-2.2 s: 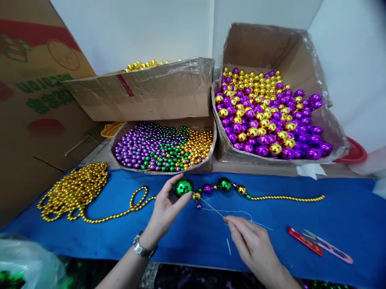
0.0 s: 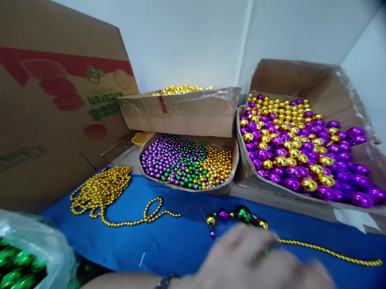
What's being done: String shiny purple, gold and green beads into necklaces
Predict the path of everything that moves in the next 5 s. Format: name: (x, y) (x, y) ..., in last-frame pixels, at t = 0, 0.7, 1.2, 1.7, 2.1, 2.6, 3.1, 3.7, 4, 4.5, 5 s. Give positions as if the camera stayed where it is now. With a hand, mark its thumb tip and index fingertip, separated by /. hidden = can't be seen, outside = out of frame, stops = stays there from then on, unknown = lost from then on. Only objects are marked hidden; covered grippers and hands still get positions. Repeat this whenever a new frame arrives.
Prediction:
long beading needle: hidden hidden (246, 232) (243, 230) (245, 232) (243, 228) (244, 232) (243, 232) (242, 233) (242, 237) (251, 246)
small gold bead: hidden hidden hidden hidden hidden (219, 193) (222, 200) (220, 205) (219, 205) (222, 210) (234, 231)
left hand: (284, 285)/(300, 265) (202, 168)/(204, 169) (196, 173)/(198, 174) (202, 175)/(204, 174) (204, 175)/(205, 176) (222, 192)/(226, 190) (225, 199)/(230, 197) (224, 206)/(229, 199) (225, 209)/(228, 199) (228, 215)/(229, 209) (246, 230)/(249, 233)

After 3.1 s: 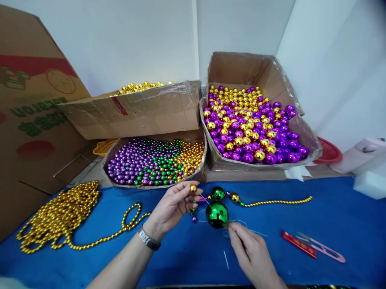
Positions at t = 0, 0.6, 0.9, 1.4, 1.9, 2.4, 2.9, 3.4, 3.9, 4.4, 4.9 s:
long beading needle: (214, 210) (214, 210) (214, 211) (214, 215) (226, 220) (231, 198) (230, 185) (221, 195) (214, 203) (217, 208) (219, 209)
large green bead: (217, 214) (217, 214) (217, 215) (217, 217) (218, 218) (228, 224) hidden hidden hidden hidden hidden
small gold bead: (193, 189) (193, 193) (192, 194) (195, 198) (208, 212) (221, 227) (236, 243) stops
medium purple bead: hidden hidden hidden hidden hidden hidden hidden (204, 166) (194, 183) (203, 192) (204, 193)
left hand: (192, 187)/(197, 184) (192, 193)/(197, 186) (193, 195)/(197, 186) (197, 200)/(198, 194) (214, 208)/(218, 209) (232, 170)/(238, 176) (232, 139)/(228, 134) (201, 164)/(205, 158) (190, 179)/(196, 173) (202, 190)/(205, 181) (203, 192)/(207, 183)
right hand: (232, 232)/(226, 236) (233, 233)/(227, 237) (233, 233)/(226, 233) (235, 232)/(226, 229) (234, 225)/(227, 217) (231, 209)/(225, 215) (235, 206)/(227, 209) (238, 219)/(230, 214) (233, 224)/(225, 220) stops

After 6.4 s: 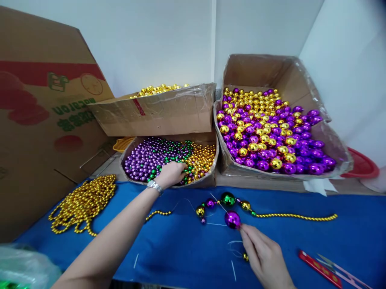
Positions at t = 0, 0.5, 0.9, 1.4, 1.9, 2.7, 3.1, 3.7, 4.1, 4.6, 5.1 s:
long beading needle: (224, 209) (220, 204) (223, 205) (235, 199) (241, 198) (227, 199) (228, 207) (229, 213) (227, 213) (224, 213) (218, 213)
medium purple bead: (232, 220) (229, 215) (231, 216) (242, 210) (249, 209) (236, 211) (232, 212) (233, 219) (232, 219) (229, 219) (222, 219)
small green bead: hidden (204, 180) (208, 185) (236, 199) (242, 198) (228, 201) (224, 202) (227, 210) (225, 210) (221, 211) (215, 211)
medium gold bead: hidden hidden hidden hidden (250, 142) (209, 177) (216, 190) (215, 196) (212, 196) (208, 196) (201, 198)
left hand: (185, 173)/(186, 172) (203, 177)/(207, 176) (208, 181)/(213, 182) (241, 156)/(242, 150) (252, 148)/(256, 140) (212, 180)/(212, 170) (216, 191)/(218, 181) (219, 202)/(215, 186) (215, 203)/(211, 190) (213, 203)/(209, 190) (205, 205)/(202, 191)
right hand: (245, 236)/(237, 230) (242, 230)/(234, 228) (244, 232)/(237, 234) (253, 227)/(245, 225) (263, 225)/(252, 224) (249, 228)/(241, 223) (245, 227)/(237, 224) (245, 231)/(237, 225) (244, 231)/(236, 225) (242, 230)/(233, 227) (234, 229)/(226, 227)

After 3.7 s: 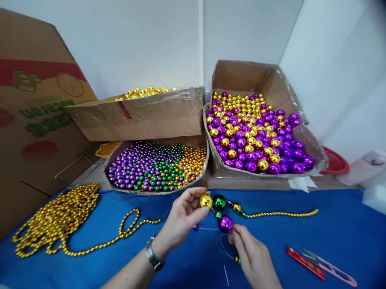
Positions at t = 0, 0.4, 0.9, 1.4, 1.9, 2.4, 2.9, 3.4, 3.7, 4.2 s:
long beading needle: (221, 218) (219, 218) (216, 218) (209, 219) (208, 221) (207, 223) stops
medium purple bead: (225, 224) (223, 224) (221, 224) (214, 225) (213, 227) (212, 229) stops
small green bead: (218, 215) (216, 216) (213, 216) (207, 217) (205, 219) (204, 221) stops
medium gold bead: (206, 201) (202, 203) (199, 203) (191, 205) (189, 207) stops
left hand: (209, 209)/(206, 192) (206, 210)/(202, 195) (203, 210)/(200, 196) (195, 212)/(192, 198) (193, 215)/(190, 199) (191, 214)/(190, 198) (188, 212)/(187, 198) (188, 213)/(188, 198) stops
right hand: (236, 236)/(229, 230) (236, 236)/(227, 230) (233, 235)/(225, 232) (225, 235)/(218, 233) (224, 237)/(216, 233) (224, 241)/(217, 238) (223, 243)/(214, 236) (223, 245)/(214, 236) (224, 246)/(215, 235) (225, 248)/(216, 238)

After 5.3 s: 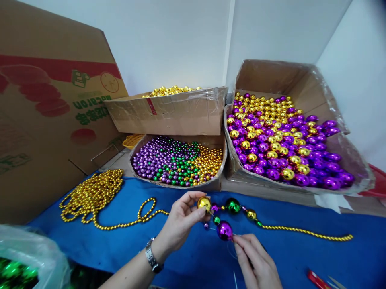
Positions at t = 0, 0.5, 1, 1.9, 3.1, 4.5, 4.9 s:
long beading needle: (220, 223) (219, 223) (221, 223) (234, 218) (227, 216) stops
medium purple bead: (224, 231) (225, 231) (227, 232) (246, 237) (241, 233) stops
small green bead: (217, 221) (217, 221) (219, 222) (239, 225) (231, 222) stops
medium gold bead: (204, 206) (205, 207) (211, 210) (229, 212) (221, 209) stops
left hand: (207, 208)/(206, 196) (209, 211)/(208, 198) (213, 215)/(214, 202) (189, 174)/(191, 171) (207, 193)/(212, 189) (194, 168)/(195, 166) (193, 185)/(196, 184)
right hand: (238, 248)/(229, 238) (238, 248)/(229, 237) (237, 237)/(231, 226) (257, 245)/(249, 231) (252, 238)/(244, 227) (257, 241)/(248, 229) (254, 241)/(245, 229)

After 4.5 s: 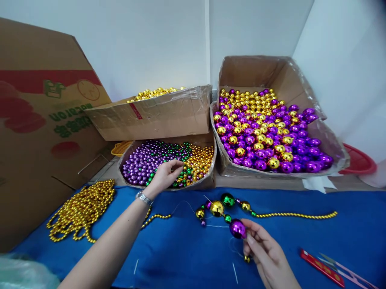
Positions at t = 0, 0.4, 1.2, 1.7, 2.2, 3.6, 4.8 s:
long beading needle: (223, 214) (221, 214) (220, 211) (220, 214) (223, 216) hidden outside
medium purple bead: (238, 229) (235, 228) (235, 225) (235, 228) (235, 225) hidden (190, 223)
small green bead: (228, 218) (225, 218) (225, 216) (225, 218) (226, 217) hidden (200, 227)
medium gold bead: (217, 209) (214, 208) (214, 205) (214, 208) (215, 210) (264, 232) (210, 232)
small purple bead: hidden hidden (198, 191) (198, 195) (211, 206) (273, 237) (219, 233)
left hand: (184, 169)/(186, 167) (185, 186)/(188, 185) (196, 189)/(199, 184) (200, 195)/(200, 190) (212, 205)/(210, 201) (264, 239)/(265, 205) (178, 226)/(186, 208)
right hand: (249, 232)/(241, 221) (246, 232)/(238, 222) (247, 229)/(239, 218) (246, 231)/(240, 221) (245, 230)/(240, 220) (345, 126)/(308, 129) outside

